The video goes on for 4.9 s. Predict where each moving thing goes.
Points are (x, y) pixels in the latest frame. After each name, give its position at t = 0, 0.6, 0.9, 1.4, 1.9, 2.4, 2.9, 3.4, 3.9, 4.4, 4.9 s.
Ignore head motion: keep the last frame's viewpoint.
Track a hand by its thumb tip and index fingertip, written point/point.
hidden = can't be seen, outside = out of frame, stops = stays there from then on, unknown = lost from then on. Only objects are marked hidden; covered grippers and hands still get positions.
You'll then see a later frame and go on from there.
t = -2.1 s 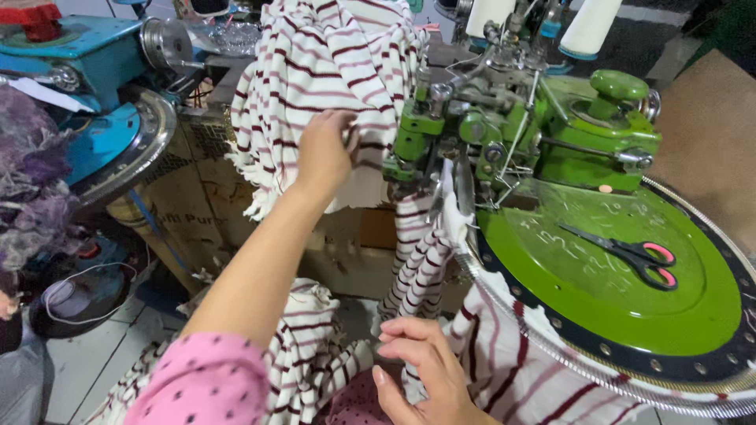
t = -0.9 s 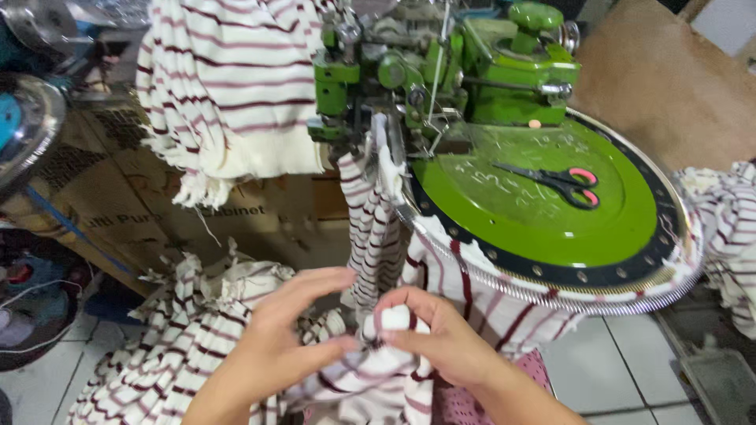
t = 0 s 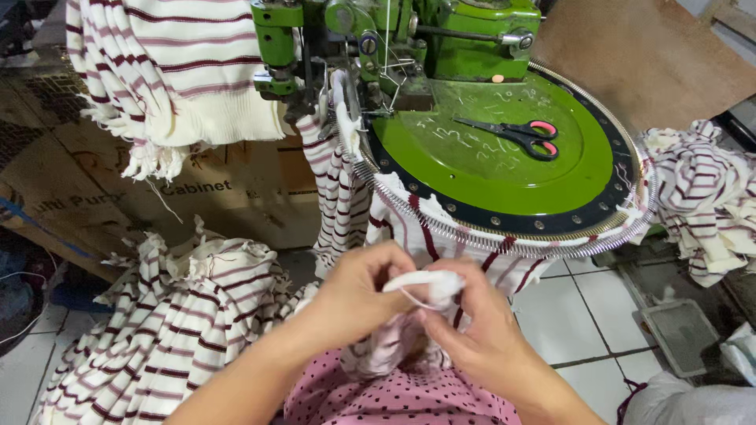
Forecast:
white knit garment piece with maroon stripes: (402, 325) (497, 317) (432, 340) (442, 321) (450, 293) (447, 289) (432, 287) (425, 282) (451, 267) (450, 292) (452, 292)
black scissors with pink-lined handles: (514, 133) (514, 133) (514, 133) (514, 133) (514, 133) (518, 137) (467, 316) (454, 290) (415, 297) (594, 131) (484, 148)
left hand: (422, 297)/(409, 286) (361, 294)/(367, 286) (429, 311)/(436, 285) (399, 266)/(399, 267) (400, 237)/(392, 258) (392, 232)/(388, 242) (394, 240)/(390, 244) (392, 238)/(393, 244) (387, 235)/(394, 241) (393, 239)/(390, 251) (403, 259)/(395, 247)
right hand: (432, 310)/(437, 275) (650, 333)/(699, 316) (437, 315)/(442, 292) (502, 297)/(526, 289) (502, 213)/(522, 208) (548, 149)/(541, 123) (439, 363)/(445, 332) (420, 323)/(433, 307) (386, 332)/(414, 308) (571, 172)/(619, 163) (514, 197)/(526, 173)

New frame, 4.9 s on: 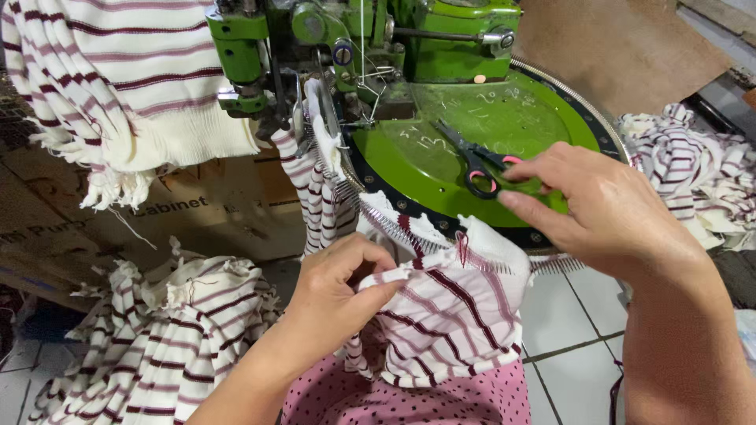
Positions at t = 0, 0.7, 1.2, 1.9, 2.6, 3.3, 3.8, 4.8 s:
white knit garment piece with maroon stripes: (449, 313) (440, 318) (400, 325) (377, 310) (394, 312) (382, 308) (389, 312) (415, 325)
black scissors with pink-lined handles: (472, 157) (482, 128) stops
left hand: (394, 281)/(385, 269) (365, 283)/(368, 270) (348, 245)/(351, 236) (353, 232)/(353, 230) (352, 222)/(342, 218) (364, 230)/(375, 198) (362, 259)/(374, 233) (409, 278)/(423, 265)
right hand: (506, 205)/(517, 178) (502, 283)/(519, 274) (458, 327)/(463, 304) (416, 332)/(411, 298) (445, 300)/(463, 292) (411, 350)/(417, 326) (435, 347)/(433, 340) (466, 332)/(464, 316)

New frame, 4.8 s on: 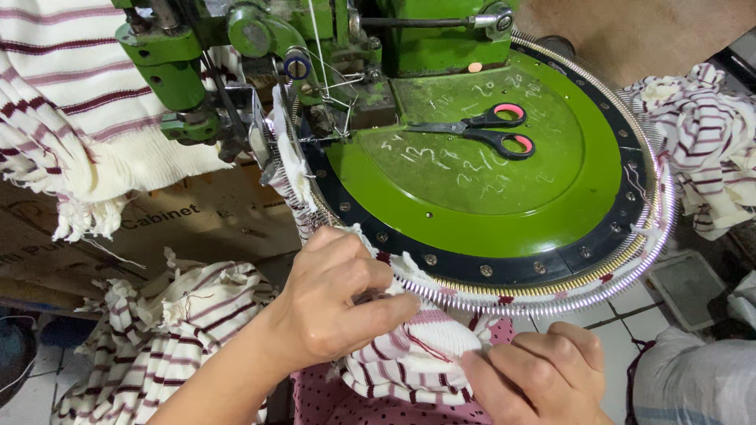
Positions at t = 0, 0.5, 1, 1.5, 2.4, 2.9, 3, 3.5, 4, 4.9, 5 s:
white knit garment piece with maroon stripes: (413, 354) (431, 346) (432, 338) (452, 341) (445, 283) (445, 283) (445, 283) (412, 338) (435, 383) (482, 355) (482, 349)
left hand: (399, 315)/(413, 304) (428, 304)/(407, 278) (342, 247)/(331, 236) (395, 297)/(393, 277) outside outside outside (418, 315)/(417, 294) (414, 319)/(420, 311) (451, 316)/(458, 308) (447, 315)/(457, 308)
right hand: (469, 367)/(466, 354) (493, 315)/(509, 305) (369, 272)/(402, 249) (383, 241)/(418, 235) outside outside (665, 64)/outside (456, 332)/(457, 300) (492, 344)/(501, 329) (546, 326)/(559, 322) (554, 327)/(561, 319)

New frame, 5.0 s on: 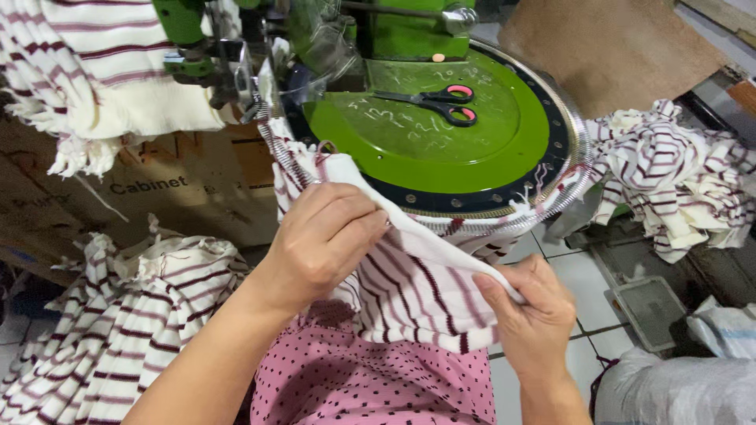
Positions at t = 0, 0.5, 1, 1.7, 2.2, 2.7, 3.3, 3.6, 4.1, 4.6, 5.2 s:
white knit garment piece with maroon stripes: (413, 283) (404, 287) (368, 292) (403, 285) (412, 285) (427, 278) (464, 273) (467, 276) (454, 272) (451, 276) (451, 269)
left hand: (377, 232)/(381, 217) (357, 223)/(358, 210) (336, 224)/(339, 210) (375, 233)/(377, 219) (393, 247)/(397, 227) (426, 242)/(424, 223) (450, 257)/(464, 225) (479, 260)/(478, 237) (470, 225)/(462, 201) (461, 223)/(446, 211) (460, 229)/(469, 208)
right hand: (480, 276)/(487, 269) (460, 278)/(452, 265) (418, 274)/(411, 257) (466, 269)/(478, 257) (477, 253)/(488, 240) (474, 242)/(495, 230) (495, 234)/(531, 235) (504, 237)/(514, 235) (567, 281)/(570, 278) (509, 252)/(499, 244) (506, 238)/(520, 224)

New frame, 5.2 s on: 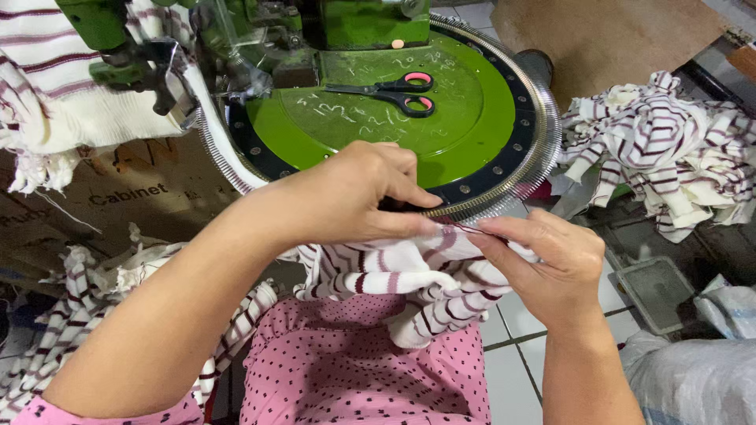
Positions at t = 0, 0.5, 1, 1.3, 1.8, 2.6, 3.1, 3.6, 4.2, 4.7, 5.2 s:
white knit garment piece with maroon stripes: (419, 272) (414, 273) (418, 271) (420, 268) (430, 268) (445, 264) (446, 272) (442, 254) (435, 254) (430, 257) (441, 257)
black scissors with pink-lined handles: (386, 91) (386, 91) (386, 91) (386, 91) (386, 91) (386, 91) (386, 91) (389, 94) (515, 263) (524, 257) (524, 123)
left hand: (422, 230)/(433, 206) (426, 227)/(433, 206) (437, 231)/(443, 212) (427, 223)/(446, 207) (443, 217)/(444, 207) (472, 201)/(455, 198) (529, 207)/(518, 194) (505, 193)/(500, 179) (498, 187)/(496, 162) (499, 190)/(495, 158) (507, 188)/(493, 162)
right hand: (476, 236)/(487, 221) (470, 232)/(481, 216) (470, 232)/(480, 219) (477, 228)/(489, 214) (482, 227)/(492, 209) (515, 217)/(538, 197) (546, 200)/(565, 167) (425, 102)/(407, 79) (512, 313)/(534, 266) (526, 298)/(538, 255) (538, 123)/(530, 88)

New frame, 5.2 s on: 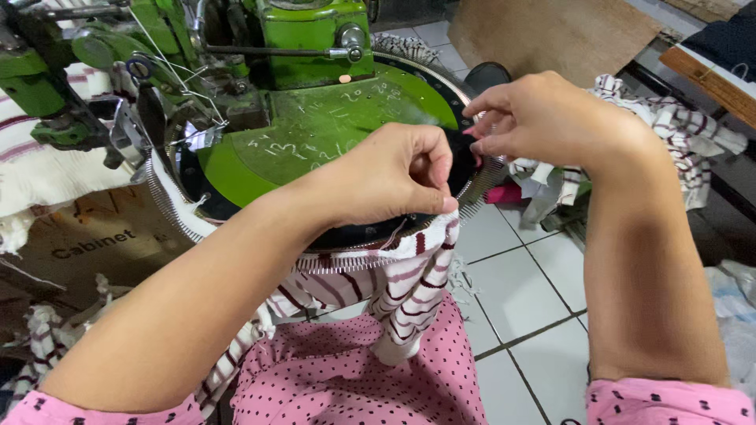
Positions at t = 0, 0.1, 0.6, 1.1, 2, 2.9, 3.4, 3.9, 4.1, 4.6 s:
white knit garment piece with maroon stripes: (396, 283) (395, 283) (408, 294) (407, 283) (415, 286) (360, 288) (305, 289) (280, 294) (251, 298) (285, 298)
black scissors with pink-lined handles: (463, 144) (424, 146) (424, 146) (424, 146) (424, 146) (390, 144) (312, 123) stops
left hand: (452, 208)/(436, 186) (452, 210)/(436, 186) (405, 258)/(394, 238) (407, 229)/(392, 219) (446, 214)/(439, 201) (370, 179)/(369, 168) (182, 251)/(189, 240) (194, 255)/(185, 242) (196, 256)/(182, 244) (230, 280)/(227, 260)
right hand: (475, 143)/(465, 110) (485, 184)/(470, 143) (465, 255)/(469, 248) (463, 234)/(468, 227) (461, 227)/(466, 225) (393, 168)/(366, 145) (237, 347)/(255, 287) (279, 300)/(282, 277) (283, 326)/(283, 297) (332, 278)/(352, 282)

